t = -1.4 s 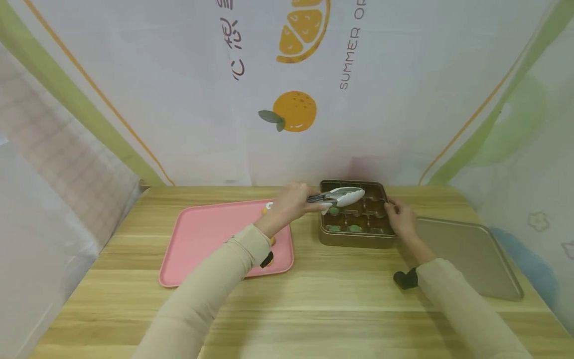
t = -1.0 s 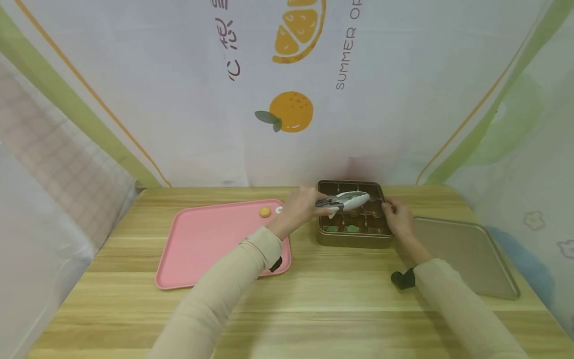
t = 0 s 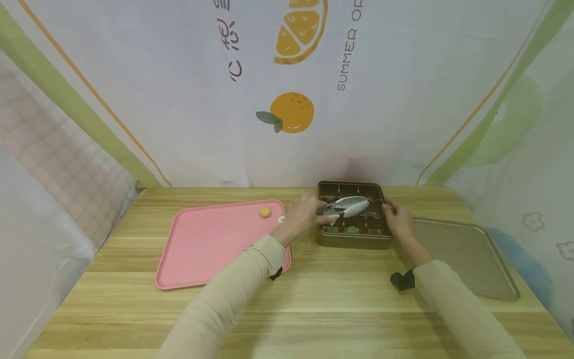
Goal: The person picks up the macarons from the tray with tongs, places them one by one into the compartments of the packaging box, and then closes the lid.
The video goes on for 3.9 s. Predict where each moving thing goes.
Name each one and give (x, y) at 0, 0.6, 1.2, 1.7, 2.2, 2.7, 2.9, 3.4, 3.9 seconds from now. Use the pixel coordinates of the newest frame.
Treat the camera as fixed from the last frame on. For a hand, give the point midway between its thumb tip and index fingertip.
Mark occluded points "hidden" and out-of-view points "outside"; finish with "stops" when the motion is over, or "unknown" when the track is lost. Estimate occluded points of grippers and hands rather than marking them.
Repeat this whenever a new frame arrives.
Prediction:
metal tongs with white tips: (327, 209) (289, 218) (218, 268) (207, 279) (208, 273) (210, 270) (210, 271) (208, 271) (211, 259)
yellow macaron: (264, 261) (264, 261) (264, 261) (264, 261) (264, 261) (262, 258) (258, 259) (255, 258) (254, 251)
left hand: (327, 215) (289, 222) (219, 269) (208, 279) (211, 275) (212, 274) (214, 274) (212, 275) (213, 265)

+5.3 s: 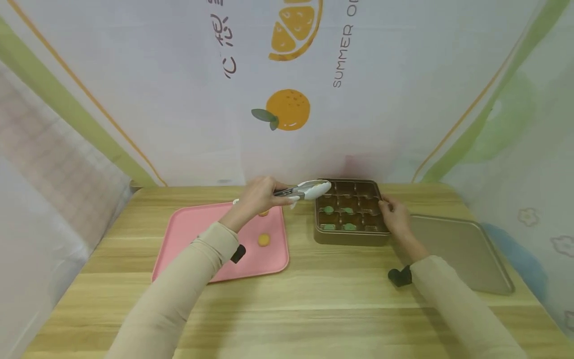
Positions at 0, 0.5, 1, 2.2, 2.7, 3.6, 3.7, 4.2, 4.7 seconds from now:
metal tongs with white tips: (285, 194) (297, 188) (298, 191) (266, 211) (221, 251) (214, 262) stops
yellow macaron: (317, 184) (326, 177) (326, 179) (326, 194) stops
left hand: (289, 198) (299, 192) (300, 195) (272, 209) (221, 254) (215, 263) stops

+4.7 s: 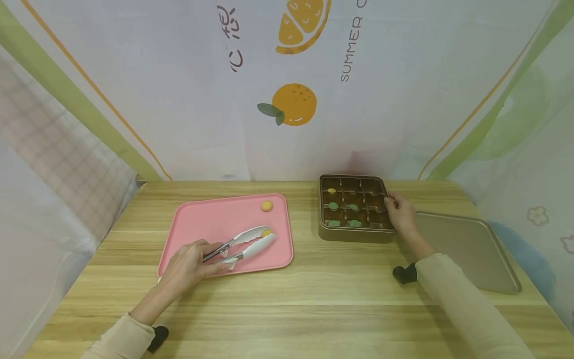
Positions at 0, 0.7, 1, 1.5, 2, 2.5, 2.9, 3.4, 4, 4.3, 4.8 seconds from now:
metal tongs with white tips: (218, 257) (217, 258) (218, 256) (218, 245) (247, 216) (286, 196) (307, 190) (322, 188) (326, 191) (328, 191) (310, 191)
yellow macaron: (266, 233) (263, 234) (259, 235) (262, 228) (286, 200) (322, 182) (339, 178) (349, 175) (351, 179) (351, 185) (351, 195)
left hand: (221, 258) (220, 258) (221, 257) (223, 247) (250, 219) (290, 199) (310, 192) (322, 191) (326, 190) (327, 192) (311, 194)

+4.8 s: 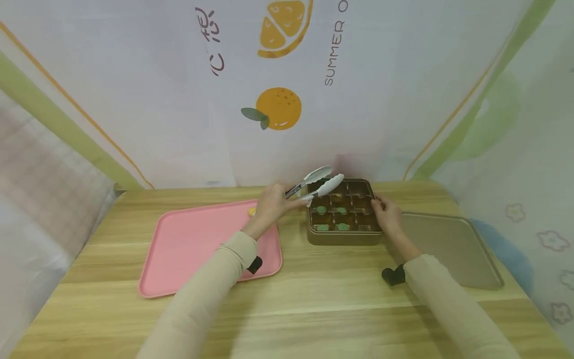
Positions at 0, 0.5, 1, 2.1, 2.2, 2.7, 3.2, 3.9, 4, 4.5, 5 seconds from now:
metal tongs with white tips: (298, 195) (241, 216) (214, 234) (213, 236) (213, 236) (214, 235) (225, 225) (263, 207) (269, 204) (299, 198) (318, 196)
yellow macaron: (252, 211) (252, 211) (252, 211) (252, 212) (252, 212) (256, 209) (264, 199) (305, 182) (311, 181) (339, 176) (355, 177)
left hand: (298, 198) (244, 214) (216, 240) (215, 237) (215, 237) (217, 235) (226, 225) (266, 206) (273, 205) (302, 197) (318, 195)

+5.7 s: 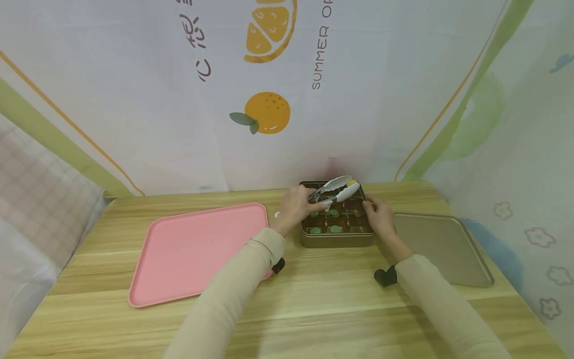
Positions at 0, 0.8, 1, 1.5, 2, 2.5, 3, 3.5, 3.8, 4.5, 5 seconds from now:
metal tongs with white tips: (318, 199) (321, 202) (318, 200) (251, 212) (144, 247) (74, 289) (73, 296) stops
yellow macaron: (352, 183) (348, 190) (348, 192) stops
left hand: (319, 203) (319, 209) (316, 206) (255, 210) (143, 242) (76, 289) (70, 290) (66, 275) (138, 232) (349, 244) (382, 249)
right hand: (361, 199) (361, 198) (362, 199) (362, 198) (362, 199) (362, 199) (362, 199) (362, 198) (367, 198) (448, 225) (479, 246)

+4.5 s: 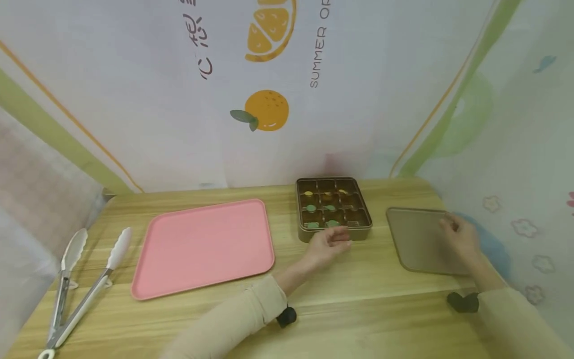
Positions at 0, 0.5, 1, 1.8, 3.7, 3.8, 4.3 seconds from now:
gold metal box lid: (430, 241) (430, 241) (432, 241) (430, 247) (379, 197) (367, 197) (343, 201)
left hand: (346, 237) (378, 242) (389, 242) (390, 247) (325, 192) (317, 191) (300, 194)
right hand: (440, 219) (470, 238) (469, 245) (467, 252) (408, 196) (398, 195) (373, 194)

